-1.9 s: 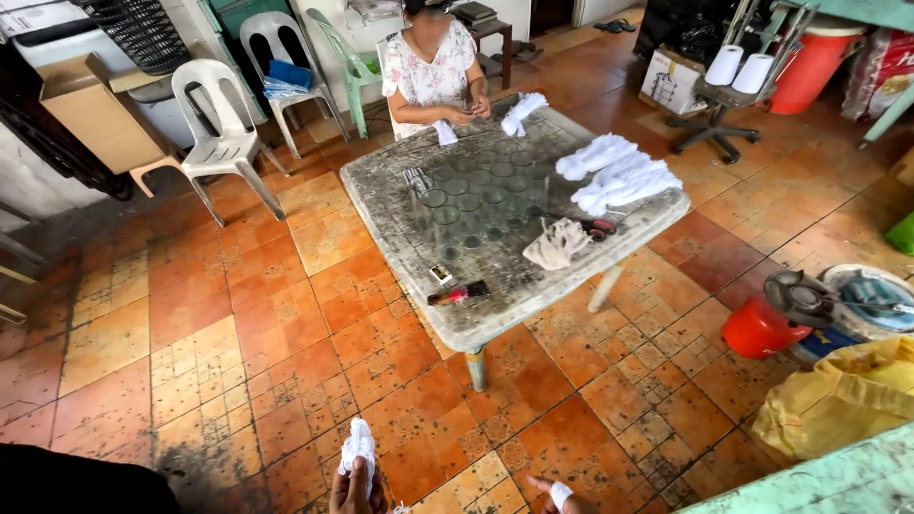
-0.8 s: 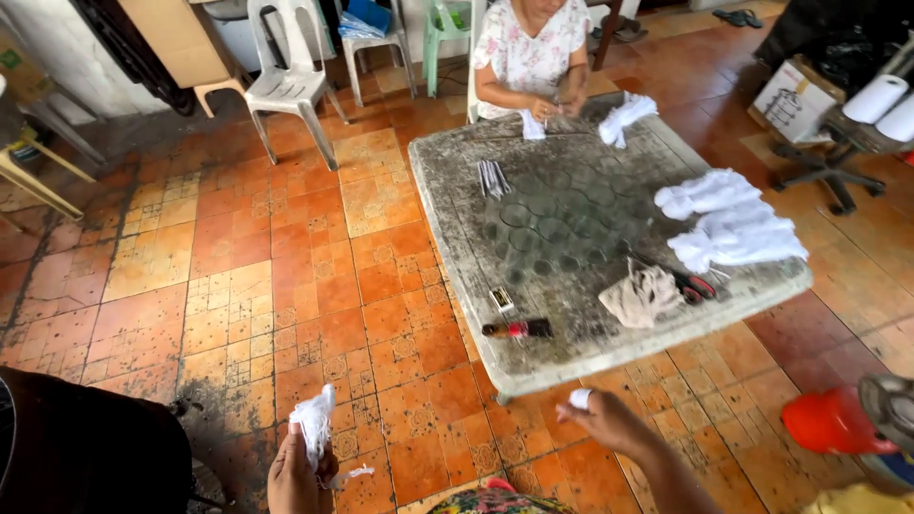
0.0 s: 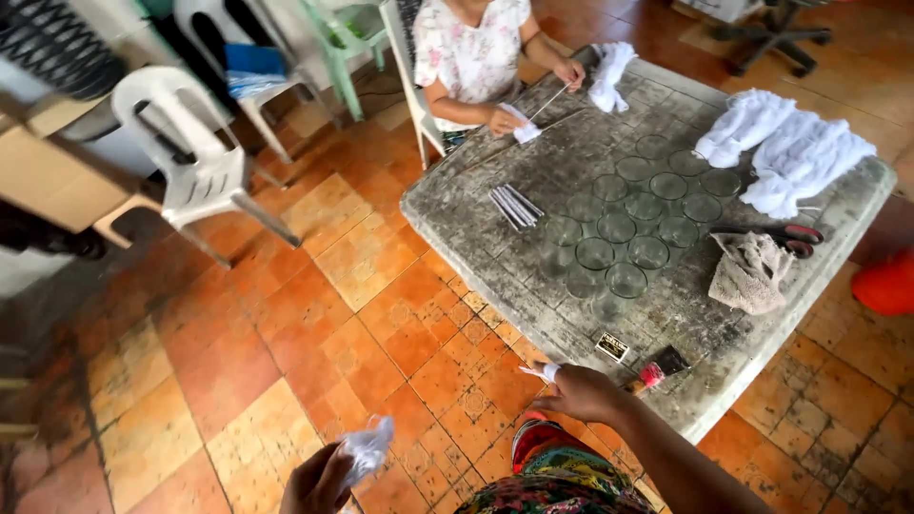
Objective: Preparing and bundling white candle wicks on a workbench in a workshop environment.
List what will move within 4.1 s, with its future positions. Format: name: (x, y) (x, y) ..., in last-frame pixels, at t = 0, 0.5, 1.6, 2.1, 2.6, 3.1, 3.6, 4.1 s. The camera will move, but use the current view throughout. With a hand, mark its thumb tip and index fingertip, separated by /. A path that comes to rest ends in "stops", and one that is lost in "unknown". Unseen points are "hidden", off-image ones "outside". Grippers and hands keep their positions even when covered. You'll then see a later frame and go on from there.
tangled clump of white wicks: (366, 448) (458, 228) (515, 197) (455, 175) (454, 162) (440, 153) (434, 171) (433, 154)
straight hank of white wicks: (546, 371) (521, 295) (482, 239) (436, 204) (423, 186) (416, 175) (411, 198) (409, 182)
left hand: (345, 443)/(365, 453) (451, 223)/(445, 232) (530, 172)/(521, 182) (449, 160)/(467, 170) (453, 150)/(460, 154) (428, 133)/(447, 146) (420, 141)/(435, 154) (415, 125)/(427, 133)
right hand: (535, 402)/(532, 357) (499, 312)/(513, 313) (513, 220)/(513, 228) (456, 194)/(455, 198) (449, 176)/(449, 182) (439, 172)/(440, 176) (430, 202)/(431, 206) (430, 185)/(433, 190)

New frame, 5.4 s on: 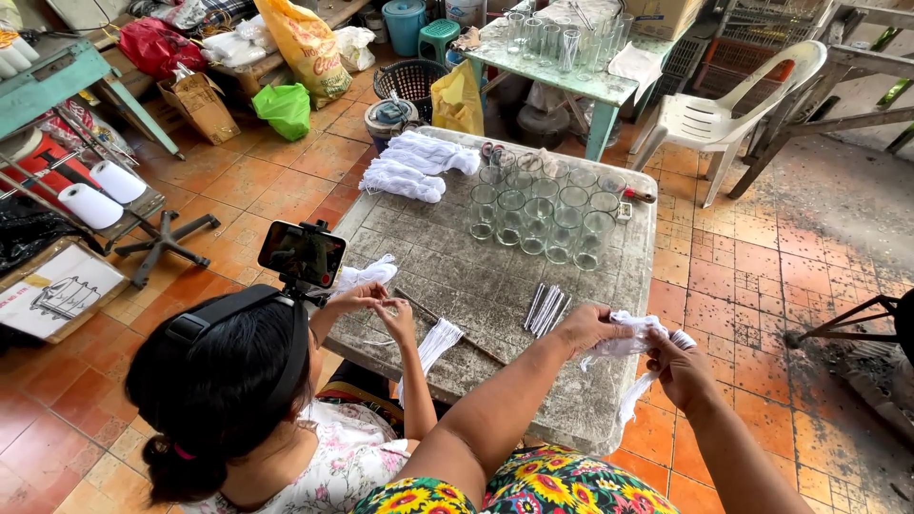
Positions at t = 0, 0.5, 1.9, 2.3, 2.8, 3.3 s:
tangled clump of white wicks: (626, 336) (642, 329) (732, 238) (742, 190) (693, 141) (661, 123)
straight hank of white wicks: (646, 380) (660, 383) (907, 371) (894, 272) (884, 175) (790, 110)
left hand: (632, 333)/(624, 322) (636, 303)/(635, 301) (743, 221)/(737, 224) (748, 169)/(742, 173) (688, 121)/(687, 130) (655, 111)/(653, 114)
right hand: (651, 330)/(650, 335) (679, 323)/(674, 330) (904, 393)/(862, 350) (863, 264)/(871, 244) (861, 170)/(849, 170) (777, 106)/(765, 109)

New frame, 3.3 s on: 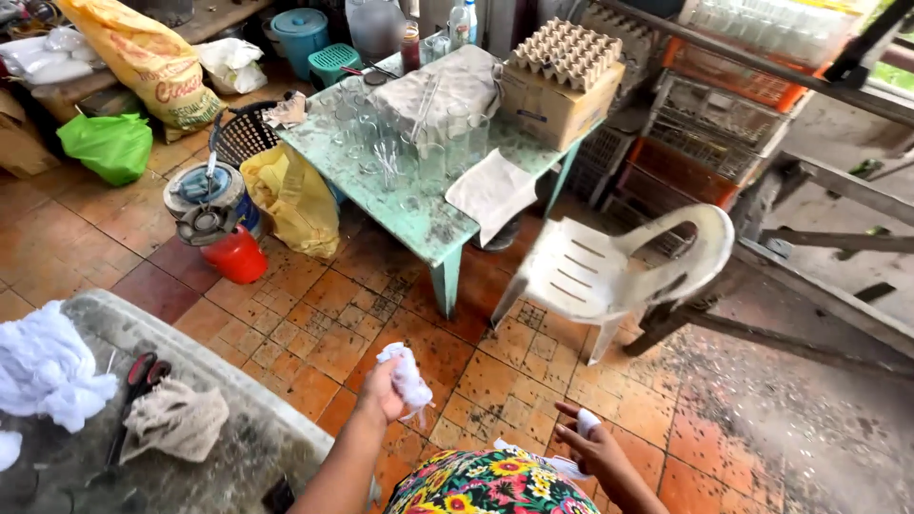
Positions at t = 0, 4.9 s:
tangled clump of white wicks: (407, 378) (409, 239)

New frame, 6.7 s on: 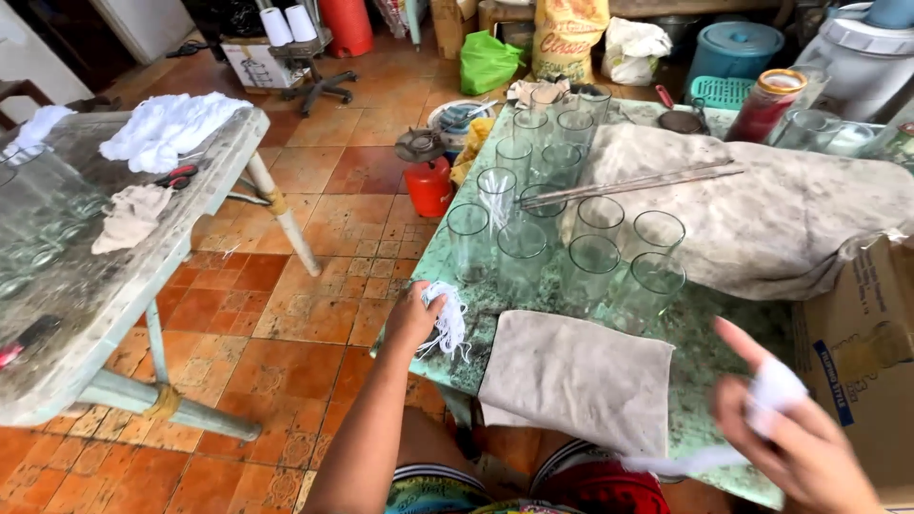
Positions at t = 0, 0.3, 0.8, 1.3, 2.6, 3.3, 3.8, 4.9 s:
tangled clump of white wicks: (447, 314) (453, 321) (489, 342) (426, 323) (468, 325) stops
straight hank of white wicks: (757, 414) (676, 445) (577, 412) (662, 415) (645, 446) (691, 478) (694, 475) (700, 487)
left hand: (448, 299)/(426, 285) (458, 312)/(450, 306) (491, 324)/(481, 314) (445, 290)/(447, 284) (551, 361)/(550, 360) (532, 357)/(529, 360) (535, 363)/(531, 363) (540, 364)/(543, 360)
right hand: (751, 421)/(716, 329) (664, 442)/(635, 440) (533, 345)/(533, 333) (674, 353)/(666, 358) (675, 397)/(668, 392) (759, 441)/(763, 442) (781, 450)/(780, 451) (782, 449)/(782, 453)

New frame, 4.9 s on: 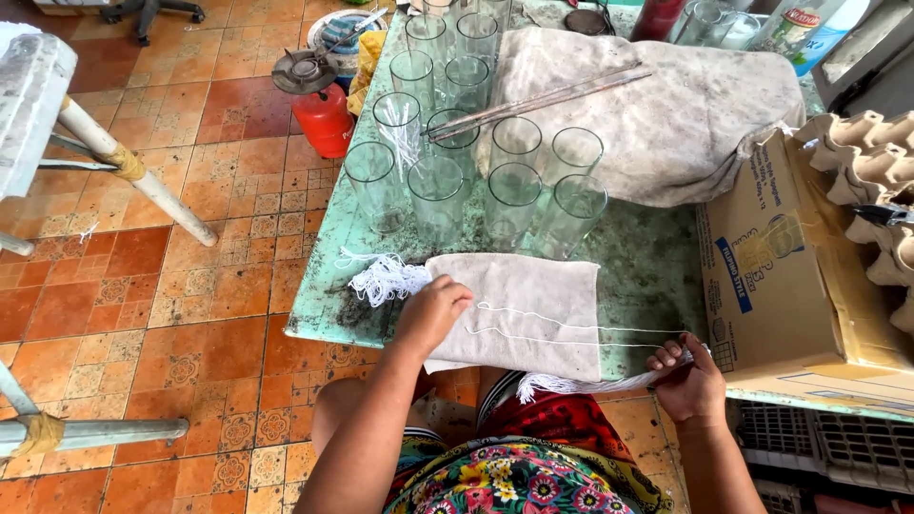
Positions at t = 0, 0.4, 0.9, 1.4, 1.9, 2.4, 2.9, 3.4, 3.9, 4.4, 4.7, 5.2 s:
straight hank of white wicks: (623, 383) (626, 381) (625, 382) (626, 383) (683, 355) (552, 333) (516, 373) (538, 328) (537, 341) (521, 342) (526, 358) (647, 339)
left hand: (468, 303)/(471, 298) (458, 297)/(457, 298) (472, 296)/(466, 294) (468, 331)/(463, 332) (404, 309)/(402, 313) (512, 327)/(517, 304) (517, 351)/(521, 348) (488, 319)/(487, 319) (497, 322)/(495, 324) (497, 323)/(497, 321) (507, 337)/(507, 334) (398, 279)/(397, 266)
right hand: (687, 336)/(687, 340) (686, 336)/(688, 341) (686, 335)/(686, 340) (687, 336)/(682, 334) (711, 314)/(712, 320) (512, 325)/(507, 318) (501, 340)/(501, 340) (504, 321)/(502, 326) (504, 323)/(507, 323) (534, 313)/(531, 328) (501, 385)/(497, 384) (645, 310)/(670, 269)

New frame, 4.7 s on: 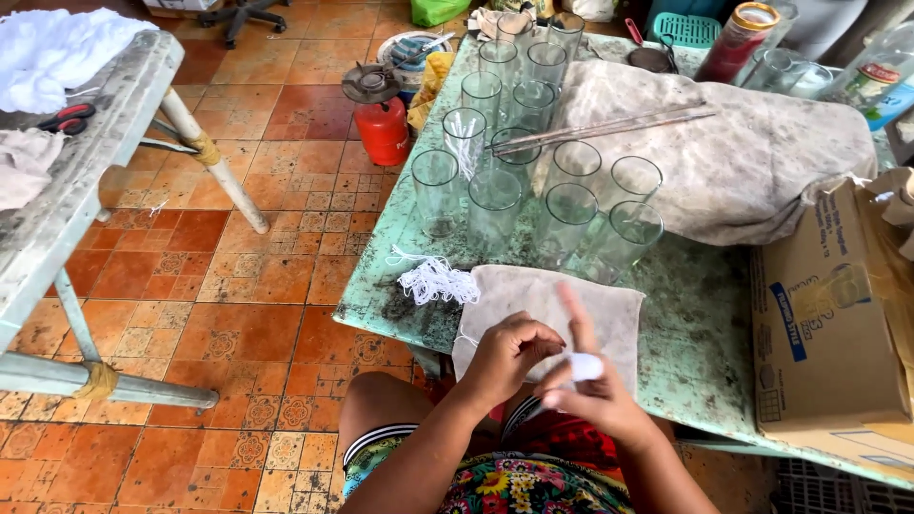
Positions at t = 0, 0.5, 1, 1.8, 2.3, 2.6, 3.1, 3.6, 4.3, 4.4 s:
tangled clump of white wicks: (437, 281) (456, 282) (502, 304) (391, 264) (413, 285) stops
straight hank of white wicks: (580, 370) (706, 368) (606, 307) (700, 403) (695, 417) (695, 418) (686, 416) (757, 412) (606, 338) (604, 343)
left hand: (557, 350)/(558, 346) (448, 283)/(449, 271) (499, 288)/(496, 282) (377, 238)/(374, 242) (504, 290)/(504, 285) (516, 291)/(512, 290) (540, 314)/(536, 313) (476, 291)/(478, 287) (562, 329)/(566, 324) (559, 333)/(560, 331)
right hand: (553, 393)/(548, 392) (706, 338)/(736, 302) (559, 305)/(557, 295) (753, 349)/(760, 361) (742, 361)/(738, 361) (740, 367)/(736, 365) (726, 365)/(719, 364) (808, 363)/(803, 369) (560, 326)/(554, 323) (560, 330)/(556, 329)

